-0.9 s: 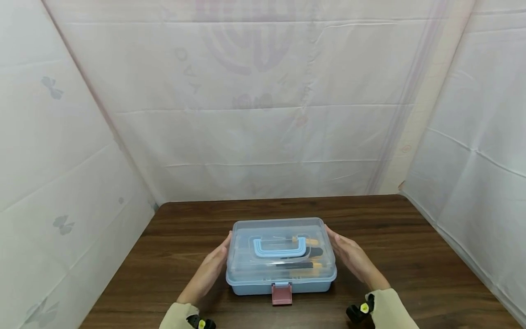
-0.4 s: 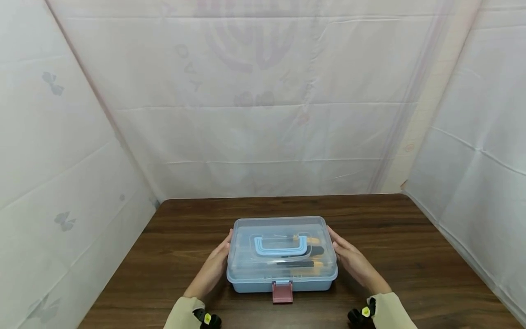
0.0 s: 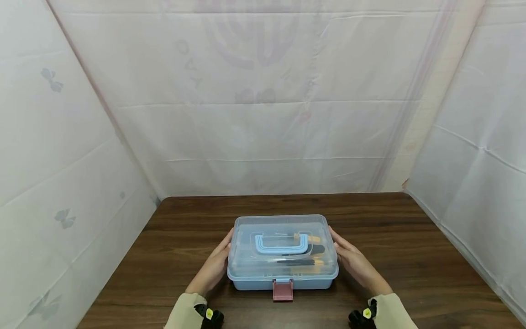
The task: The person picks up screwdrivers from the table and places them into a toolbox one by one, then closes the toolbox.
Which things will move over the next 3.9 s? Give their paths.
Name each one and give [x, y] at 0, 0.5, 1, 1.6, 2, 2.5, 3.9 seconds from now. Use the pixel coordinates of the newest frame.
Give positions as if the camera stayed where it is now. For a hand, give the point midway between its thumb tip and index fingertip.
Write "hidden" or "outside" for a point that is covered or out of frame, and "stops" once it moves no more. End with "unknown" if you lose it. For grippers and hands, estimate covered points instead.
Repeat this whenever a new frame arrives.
right hand: [324, 236] [329, 241] [331, 267] [321, 293] [309, 293] [293, 295] [285, 307]

